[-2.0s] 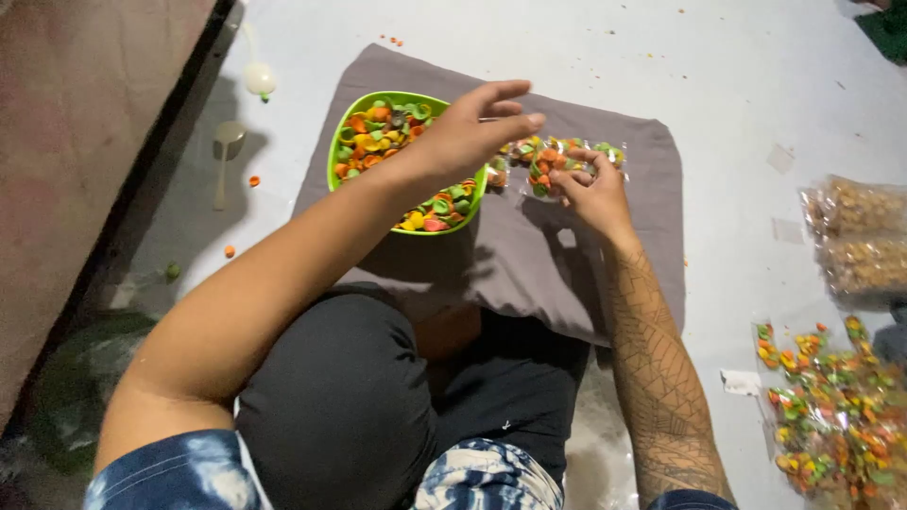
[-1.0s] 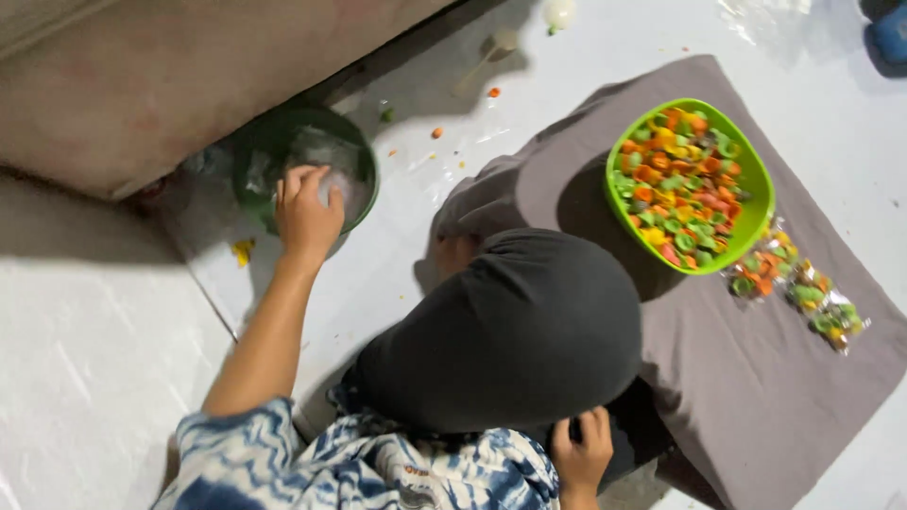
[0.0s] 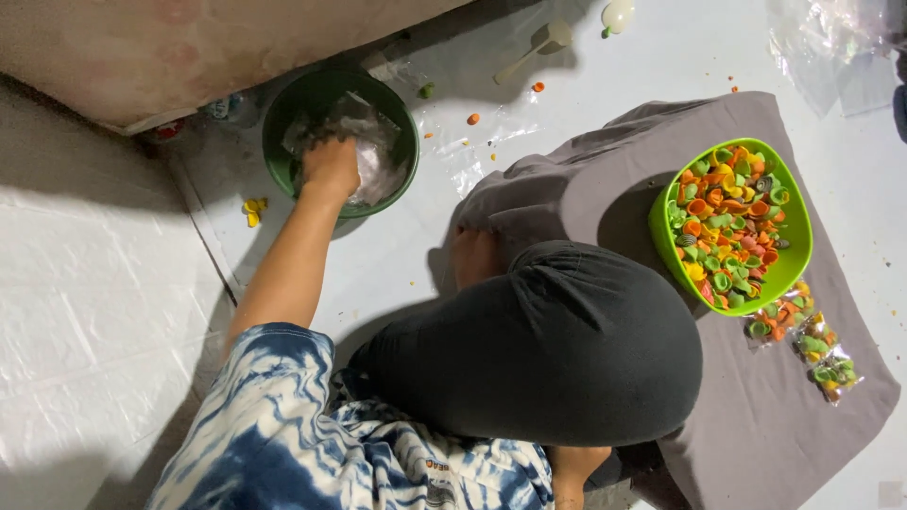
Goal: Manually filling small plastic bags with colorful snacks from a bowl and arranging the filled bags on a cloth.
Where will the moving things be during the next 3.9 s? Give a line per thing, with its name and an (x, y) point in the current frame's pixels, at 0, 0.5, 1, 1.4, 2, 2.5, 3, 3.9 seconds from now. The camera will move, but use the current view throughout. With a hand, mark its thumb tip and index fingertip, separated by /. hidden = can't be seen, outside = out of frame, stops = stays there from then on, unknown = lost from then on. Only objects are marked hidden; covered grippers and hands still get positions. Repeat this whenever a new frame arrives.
small clear plastic snack bag: hidden (350, 132) (619, 74) outside outside (887, 497) (820, 465) (820, 450)
left hand: (349, 171)/(348, 153) (354, 137)/(354, 135) (629, 118)/(644, 45) outside outside (858, 475)/(855, 461) (841, 460)/(855, 447) (829, 440)/(866, 437)
right hand: (559, 405)/(577, 385) (562, 409)/(583, 389) (635, 426)/(655, 419) outside outside (867, 495)/outside (792, 452)/(780, 444) (807, 462)/(824, 446)

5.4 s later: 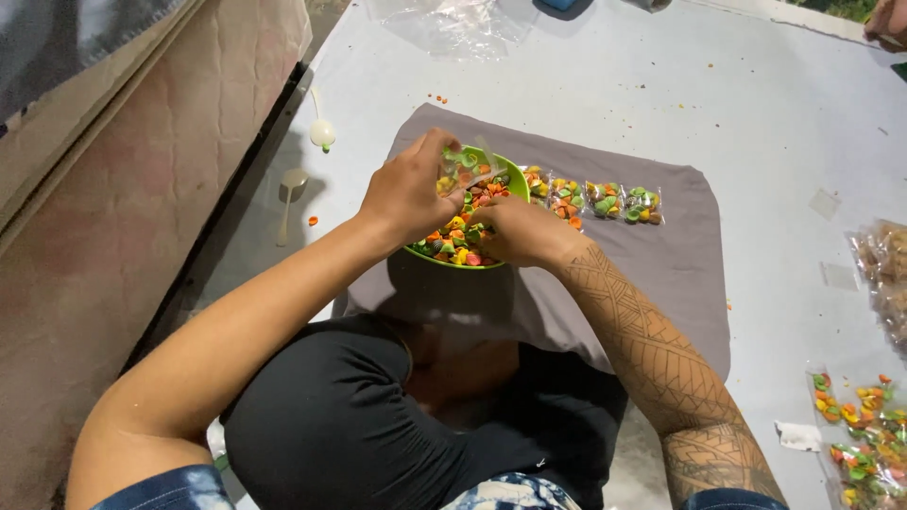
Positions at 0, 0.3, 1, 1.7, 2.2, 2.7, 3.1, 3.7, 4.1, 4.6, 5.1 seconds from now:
small clear plastic snack bag: (466, 167) (467, 167) (472, 167) (445, 143) (453, 149) (455, 151) (462, 162) (457, 164) (463, 169) (463, 169) (438, 147)
pinch of green snack pieces: hidden (481, 220) (512, 137) hidden hidden hidden hidden hidden hidden hidden hidden
pinch of orange snack pieces: hidden hidden hidden hidden hidden (480, 203) (485, 203) (473, 191) (519, 128) (472, 154) hidden
left hand: (455, 192)/(452, 149) (454, 192)/(453, 151) (457, 196)/(454, 158) (464, 162)/(445, 137) (447, 182)/(451, 133) (446, 186)/(449, 139) (449, 192)/(452, 150) (448, 195)/(448, 159) (449, 199)/(445, 162) (460, 203)/(458, 164) (446, 176)/(444, 136)
right hand: (490, 243)/(473, 229) (482, 233)/(468, 225) (521, 158)/(501, 142) (506, 109)/(498, 84) (467, 209)/(463, 169) (483, 219)/(472, 196) (481, 218)/(479, 204) (481, 203)/(478, 188) (521, 148)/(519, 129) (475, 168)/(464, 154) (468, 213)/(467, 176)

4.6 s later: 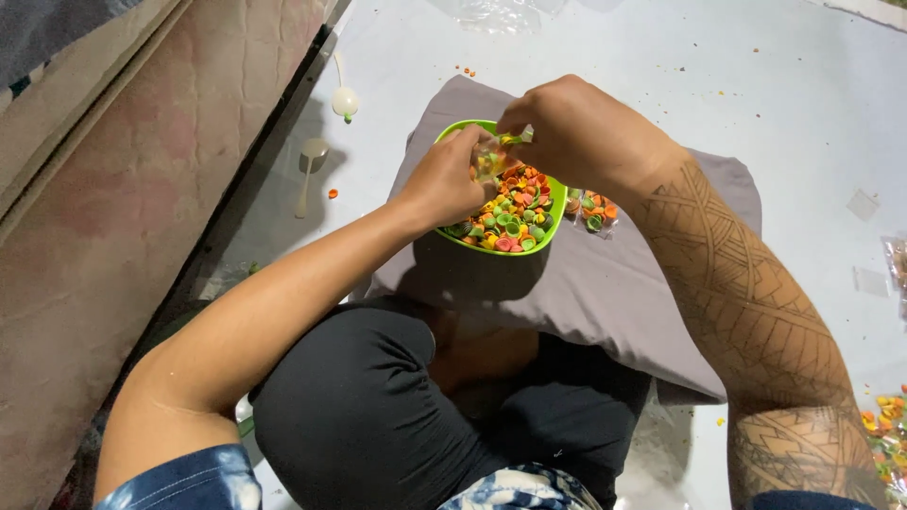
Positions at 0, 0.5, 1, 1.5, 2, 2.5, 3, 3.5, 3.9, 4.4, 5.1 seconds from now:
small clear plastic snack bag: (493, 153) (462, 129) (476, 138) (473, 149) (456, 128) (488, 127) (488, 132) (486, 143) (492, 136) (528, 129) (614, 152)
pinch of yellow and green snack pieces: hidden hidden (501, 179) (513, 107) hidden hidden hidden hidden hidden hidden hidden
pinch of yellow and brown snack pieces: hidden hidden hidden hidden hidden hidden (512, 173) (556, 69) (541, 89) (524, 111) hidden
left hand: (487, 188)/(488, 147) (477, 159)/(476, 117) (475, 178)/(475, 123) (476, 181)/(480, 128) (476, 156)/(464, 116) (508, 171)/(489, 118) (490, 168)/(481, 112) (485, 171)/(487, 121) (490, 163)/(490, 116) (521, 170)/(522, 105) (562, 178)/(571, 162)
right hand: (511, 152)/(501, 137) (494, 199)/(494, 161) (504, 193)/(495, 182) (524, 126)/(523, 112) (525, 139)/(521, 131) (501, 189)/(505, 176) (504, 183)/(504, 176) (538, 94)/(552, 83) (513, 105)/(530, 120) (543, 120)/(539, 115) (609, 153)/(601, 158)

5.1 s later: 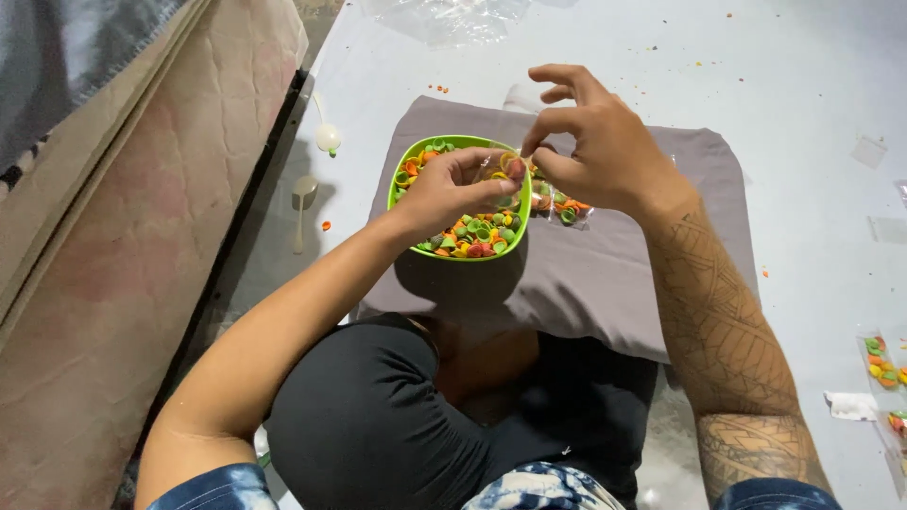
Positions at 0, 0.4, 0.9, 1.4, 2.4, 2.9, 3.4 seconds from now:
small clear plastic snack bag: (509, 166) (539, 166) (565, 209) (567, 215) (611, 196) (596, 201) (595, 204)
left hand: (507, 186)/(516, 168) (547, 195)/(548, 157) (597, 197)/(593, 176) (584, 199)/(608, 183) (587, 216)/(622, 169) (578, 184)/(589, 147) (455, 143)/(447, 89)
right hand: (544, 155)/(537, 161) (549, 171)/(566, 142) (595, 174)/(599, 195) (606, 198)/(606, 200) (628, 188)/(627, 178) (593, 214)/(596, 186) (580, 298)/(580, 302)

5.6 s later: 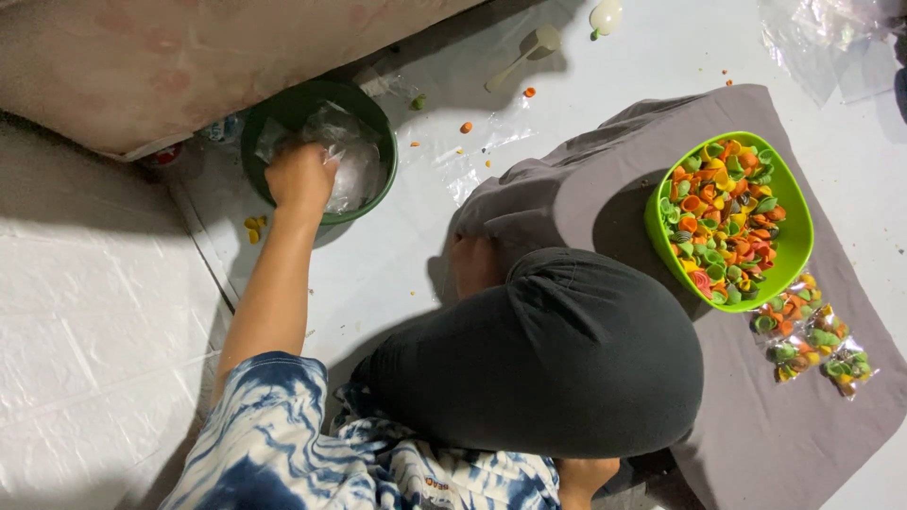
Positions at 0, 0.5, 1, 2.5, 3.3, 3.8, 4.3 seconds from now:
small clear plastic snack bag: hidden (331, 129) (353, 116) (852, 454) (814, 430) (803, 425) (821, 400)
left hand: (333, 162)/(321, 161) (324, 133)/(320, 137) (353, 139)/(353, 131) (853, 461)/(862, 449) (779, 415)/(815, 403) (762, 418)/(784, 397) (774, 396)/(813, 377)

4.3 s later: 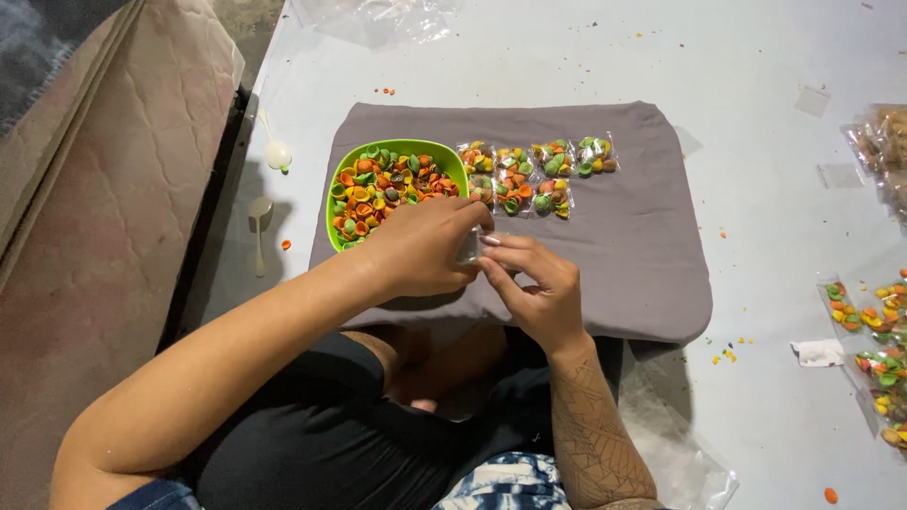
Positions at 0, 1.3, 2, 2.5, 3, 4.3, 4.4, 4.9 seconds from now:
small clear plastic snack bag: (475, 246) (454, 199) (403, 177) (396, 186) (396, 191) (389, 184) (389, 184) (371, 179)
left hand: (470, 269)/(479, 228) (424, 208)/(423, 181) (389, 196)/(381, 161) (395, 197)/(380, 174) (390, 202)/(380, 177) (386, 202)/(378, 174) (385, 202)/(378, 174) (363, 194)/(356, 165)
right hand: (480, 258)/(481, 253) (508, 219)/(511, 209) (435, 265)/(426, 242) (434, 245)/(429, 246) (442, 244)/(430, 245) (372, 181)/(358, 167) (370, 186)/(351, 171) (408, 138)/(385, 121)

